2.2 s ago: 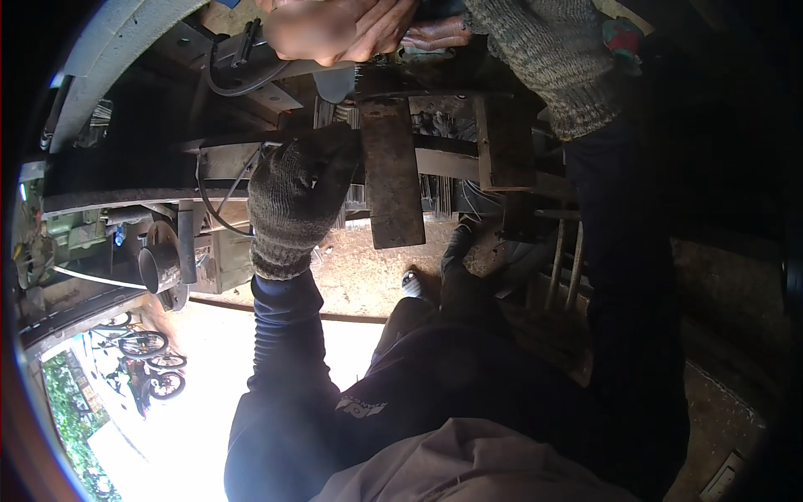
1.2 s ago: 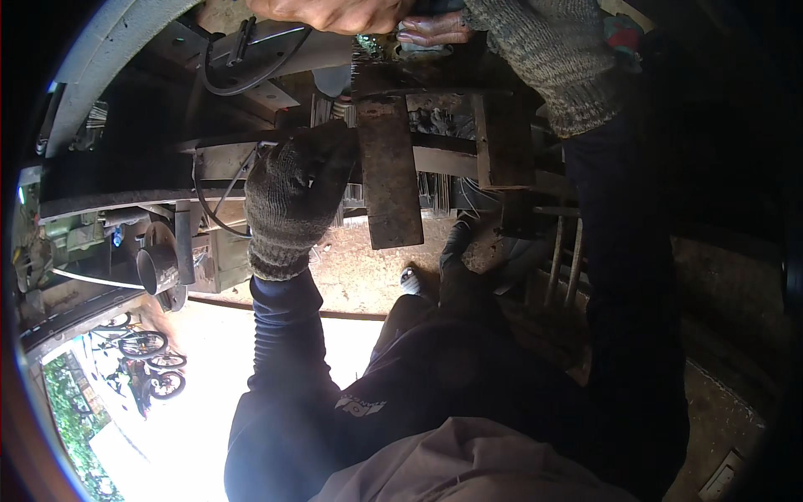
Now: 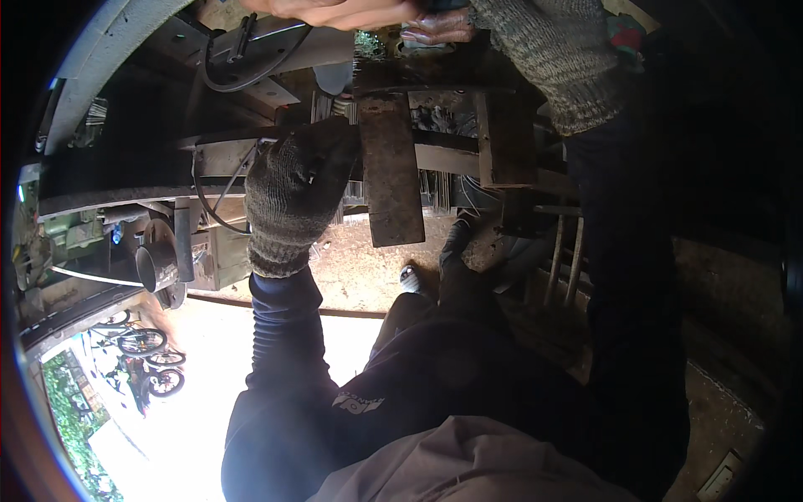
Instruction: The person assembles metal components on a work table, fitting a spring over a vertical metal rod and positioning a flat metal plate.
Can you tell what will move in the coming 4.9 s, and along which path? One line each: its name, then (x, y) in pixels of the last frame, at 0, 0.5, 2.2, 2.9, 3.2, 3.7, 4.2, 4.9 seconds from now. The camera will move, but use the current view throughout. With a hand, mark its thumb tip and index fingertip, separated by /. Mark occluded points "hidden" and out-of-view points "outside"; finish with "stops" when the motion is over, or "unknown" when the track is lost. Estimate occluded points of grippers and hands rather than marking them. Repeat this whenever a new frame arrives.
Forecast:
left hand: (346, 146)/(341, 125) (347, 146)/(340, 124) (362, 141)/(359, 118) (358, 143)/(356, 116) (357, 143)/(355, 117) (356, 141)/(355, 116) (357, 140)/(355, 115) (353, 122)/(345, 96)
right hand: outside outside outside outside/(478, 3) outside/(477, 3) outside/(475, 6) outside/(474, 5) outside/(470, 2)

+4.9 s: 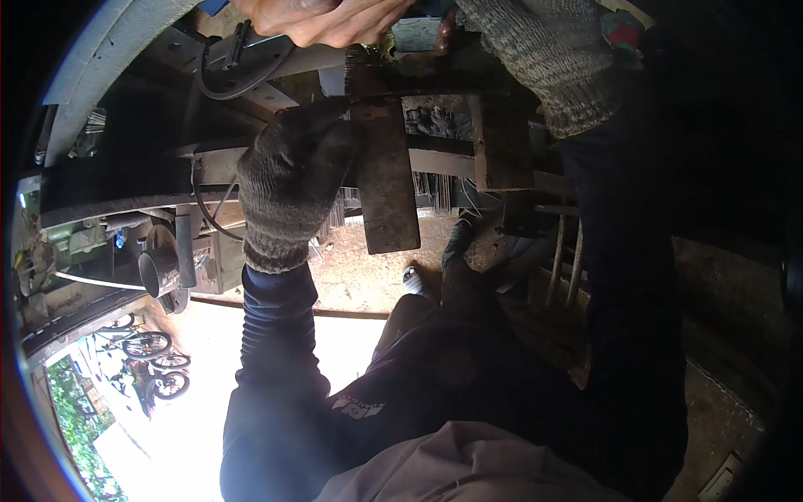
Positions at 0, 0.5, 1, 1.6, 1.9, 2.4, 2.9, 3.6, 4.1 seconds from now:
left hand: (345, 130)/(336, 104) (356, 117)/(342, 101) (346, 96)/(336, 71) (372, 1)/outside (369, 0)/outside outside outside outside outside
right hand: outside/(460, 3) outside outside (508, 49)/(499, 41) outside (484, 7)/outside outside outside outside

